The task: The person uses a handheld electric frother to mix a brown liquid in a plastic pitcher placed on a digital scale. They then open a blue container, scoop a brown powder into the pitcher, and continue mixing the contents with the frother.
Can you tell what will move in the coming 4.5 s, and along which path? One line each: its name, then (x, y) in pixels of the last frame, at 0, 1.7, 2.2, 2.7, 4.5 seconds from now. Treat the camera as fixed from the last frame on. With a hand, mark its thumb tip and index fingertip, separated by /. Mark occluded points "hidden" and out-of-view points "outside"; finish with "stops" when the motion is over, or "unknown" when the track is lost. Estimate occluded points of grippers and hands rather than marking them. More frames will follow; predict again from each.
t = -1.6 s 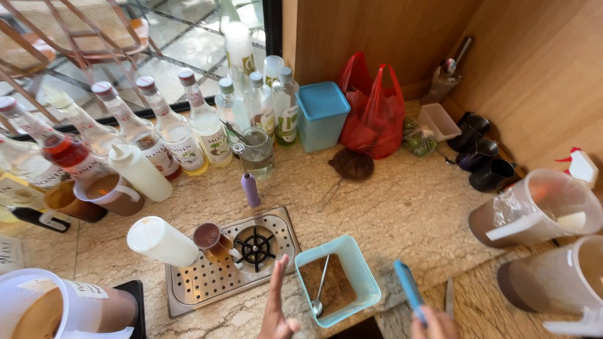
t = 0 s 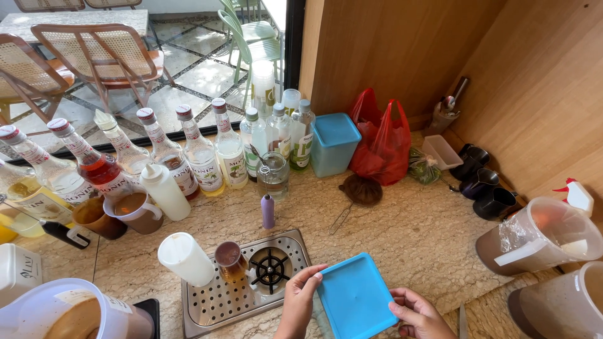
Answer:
translucent blue powder container: (332, 315) (384, 194) (347, 150) (322, 120) (322, 120)
blue container lid: (356, 297) (403, 169) hidden hidden (337, 87)
pale lavender plastic pitcher: (71, 315) (71, 315) (71, 315) (71, 315) outside
purple handheld electric frother: (268, 211) (268, 211) (268, 211) (268, 211) (399, 258)
right hand: (391, 301)/(385, 291) (384, 206)/(428, 181) unknown

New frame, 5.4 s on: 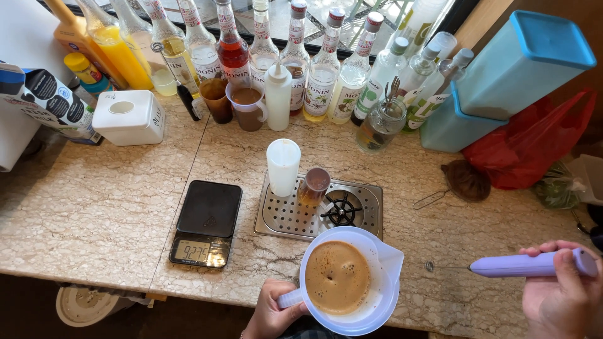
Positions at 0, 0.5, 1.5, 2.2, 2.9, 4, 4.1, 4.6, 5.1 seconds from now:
purple handheld electric frother: (529, 266) (482, 316) (373, 280) (376, 285) (373, 286) (376, 288) (376, 288) (378, 288) (381, 284)
right hand: (562, 253)/(562, 248) outside (356, 284)/(355, 275) (358, 289)/(360, 283) (353, 291)/(357, 284) (355, 295)/(359, 290) (356, 296)/(360, 289) (358, 295)/(362, 288) (361, 291)/(366, 286)

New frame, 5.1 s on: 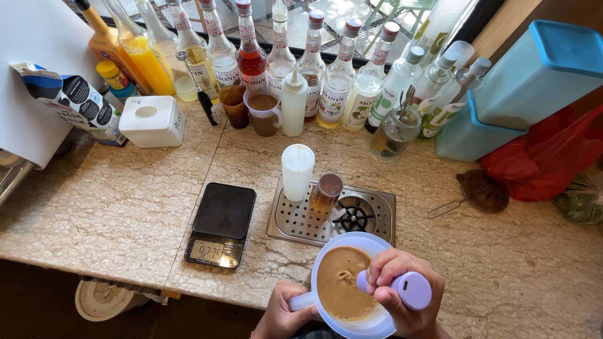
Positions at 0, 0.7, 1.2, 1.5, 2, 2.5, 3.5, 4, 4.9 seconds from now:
right hand: (378, 292)/(381, 289) (376, 301)/(379, 295) (384, 297)/(386, 294) (385, 299)/(384, 289) (387, 294)/(383, 281) (378, 302)/(376, 289) (365, 290)/(370, 285) stops

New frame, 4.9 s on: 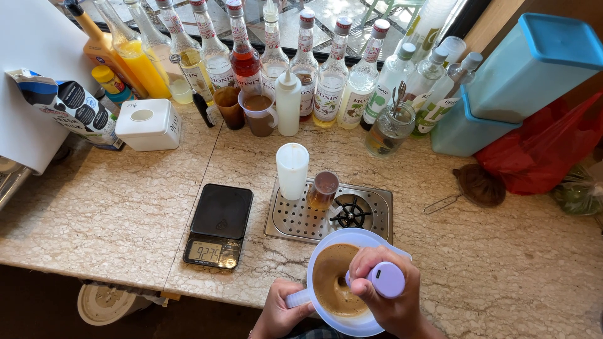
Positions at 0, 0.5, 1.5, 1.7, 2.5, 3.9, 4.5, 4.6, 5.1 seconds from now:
purple handheld electric frother: (379, 280) (376, 279) (367, 277) (366, 278) (361, 280) (379, 287) stops
right hand: (352, 284)/(359, 280) (351, 285)/(358, 278) (343, 288)/(349, 280) (341, 288)/(349, 281) (338, 294)/(344, 284) (366, 307)/(363, 285) (366, 313)/(364, 291) stops

